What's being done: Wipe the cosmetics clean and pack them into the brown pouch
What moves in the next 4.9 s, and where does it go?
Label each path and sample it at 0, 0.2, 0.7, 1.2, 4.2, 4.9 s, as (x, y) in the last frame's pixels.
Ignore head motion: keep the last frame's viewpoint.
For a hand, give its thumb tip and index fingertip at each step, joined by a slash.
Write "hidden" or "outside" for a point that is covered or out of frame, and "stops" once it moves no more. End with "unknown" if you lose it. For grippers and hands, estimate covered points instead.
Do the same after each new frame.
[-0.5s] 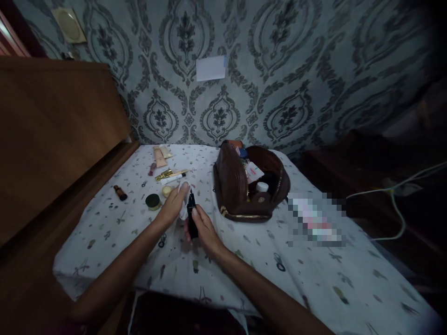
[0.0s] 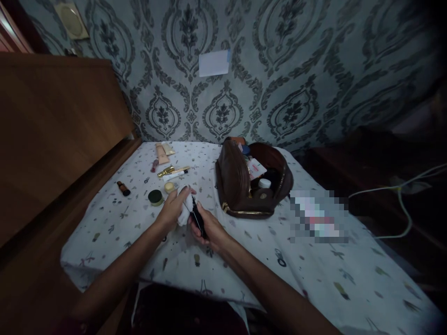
black tube with silver tip: (198, 219) (194, 216) (182, 207) (183, 203) (205, 172) (259, 168)
white wipe: (184, 211) (182, 204) (166, 203) (174, 200) (218, 195) (248, 192)
left hand: (192, 186)/(195, 194) (186, 181)/(186, 189) (170, 173)/(174, 186) (167, 173)/(174, 174) (214, 170)/(207, 175) (250, 161)/(241, 170)
right hand: (197, 198)/(190, 221) (192, 206)/(189, 215) (187, 213)/(182, 215) (187, 211)/(183, 216) (210, 208)/(218, 211) (284, 190)/(272, 200)

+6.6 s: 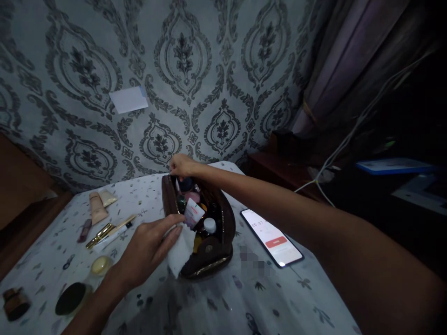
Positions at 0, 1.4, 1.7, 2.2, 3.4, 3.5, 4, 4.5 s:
left hand: (179, 227)/(189, 221) (178, 227)/(188, 221) (178, 228)/(187, 221) (178, 229)/(187, 221) (170, 233)/(178, 217) (170, 233)/(178, 218) (171, 233)/(182, 217) (171, 233)/(182, 216)
right hand: (175, 173)/(174, 176) (176, 180)/(177, 181) (175, 179)/(177, 181) (181, 192)/(177, 180) (188, 213)/(190, 222) (188, 213)/(191, 220) (185, 217)/(185, 216) (185, 214)/(187, 216)

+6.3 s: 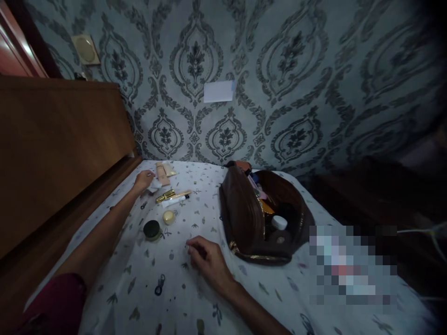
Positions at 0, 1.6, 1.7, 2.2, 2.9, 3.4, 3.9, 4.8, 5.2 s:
white wipe: (154, 185) hidden hidden hidden (183, 234) (193, 239) (174, 243) (194, 270) (152, 269)
cream tube with white cap: (169, 169) (182, 193) (185, 224) (194, 246) (193, 240) (202, 225) (189, 237) (165, 260) (175, 272)
left hand: (158, 174)/(156, 173) (179, 178)/(182, 176) (184, 203)/(190, 200) (206, 214)/(206, 204) (189, 206)/(192, 202) (206, 238)/(203, 226) (186, 244)/(181, 241) (188, 279)/(193, 271) (152, 267)/(158, 256)
right hand: (190, 249)/(185, 249) (197, 246)/(207, 219) (192, 250)/(201, 221) (197, 246)/(195, 242) (197, 245)/(189, 235) (206, 235)/(201, 223) (186, 255)/(183, 240) (195, 284)/(192, 279) (187, 287)/(185, 276)

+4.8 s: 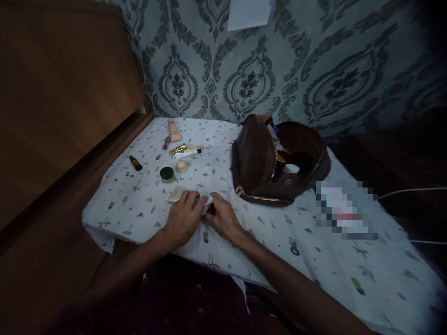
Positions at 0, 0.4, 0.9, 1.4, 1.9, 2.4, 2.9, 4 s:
white wipe: (205, 201) (170, 198) (179, 205) (168, 191) (201, 207) (173, 190) (185, 171) (231, 188)
cream tube with white cap: (180, 195) (189, 203) (189, 209) (183, 204) (186, 201) (191, 196) (201, 183) hidden
left hand: (200, 206)/(205, 202) (171, 196)/(175, 191) (182, 192)/(180, 199) (169, 179)/(166, 193) (195, 211)/(200, 200) (173, 181)/(173, 188) (193, 171)/(198, 178) (226, 202)/(229, 181)
right hand: (205, 212)/(203, 208) (199, 212)/(198, 205) (201, 215)/(194, 209) (197, 216)/(196, 207) (201, 210)/(203, 210) (203, 200)/(207, 204) (208, 198)/(210, 197) (208, 207)/(206, 208)

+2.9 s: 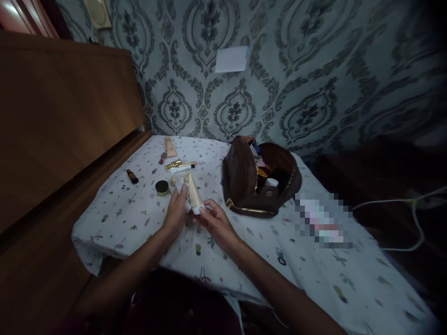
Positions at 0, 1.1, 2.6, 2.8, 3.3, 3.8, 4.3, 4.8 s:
white wipe: (180, 183) (220, 199) hidden (201, 200) (177, 194) (157, 188) (174, 193) (202, 230)
cream tube with white cap: (193, 195) hidden (340, 160) (274, 187) (198, 201) (200, 202) (199, 206) (199, 206)
jar with dark green lid: (163, 188) (163, 188) (163, 188) (163, 188) (163, 189) (163, 189) (177, 193) (194, 200)
left hand: (186, 183)/(191, 191) (216, 212)/(218, 193) unknown
right hand: (200, 209)/(201, 208) (200, 218)/(198, 219) (346, 167)/(336, 182) (283, 191)/(278, 201) (203, 191)/(203, 201) (206, 196)/(209, 191) (197, 213)/(197, 190) (197, 229)/(189, 210)

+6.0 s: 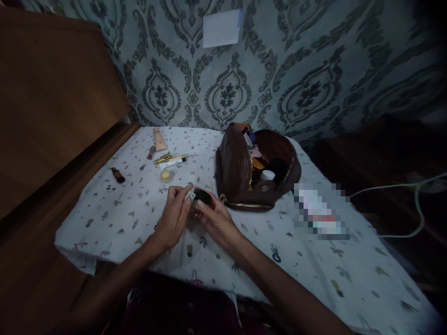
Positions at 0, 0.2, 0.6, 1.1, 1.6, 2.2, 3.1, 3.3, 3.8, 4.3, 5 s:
white wipe: (190, 196) (191, 208) (181, 199) (192, 209) (194, 208) (191, 212) (196, 192) (198, 200) (204, 204) (206, 207) (204, 211)
jar with dark green lid: (201, 198) (199, 198) (192, 210) (197, 196) (205, 208) (197, 203) (326, 169) (302, 155) (268, 163) (264, 165) hidden
left hand: (189, 197)/(195, 189) (194, 206)/(193, 200) (186, 191)/(185, 199) (191, 215)/(201, 202) (187, 208)/(195, 198) (202, 219)/(202, 197) (212, 188)/(201, 186) (213, 199)/(201, 195) (216, 204)/(208, 200) (216, 208)/(209, 204) (212, 212)/(208, 206)
right hand: (199, 199)/(195, 190) (207, 190)/(196, 184) (197, 208)/(188, 191) (203, 198)/(200, 195) (200, 210)/(198, 198) (198, 200)/(186, 206) (284, 182)/(285, 154) (280, 166)/(287, 144) (256, 175)/(260, 161) (263, 179)/(254, 166) (256, 184)/(252, 169)

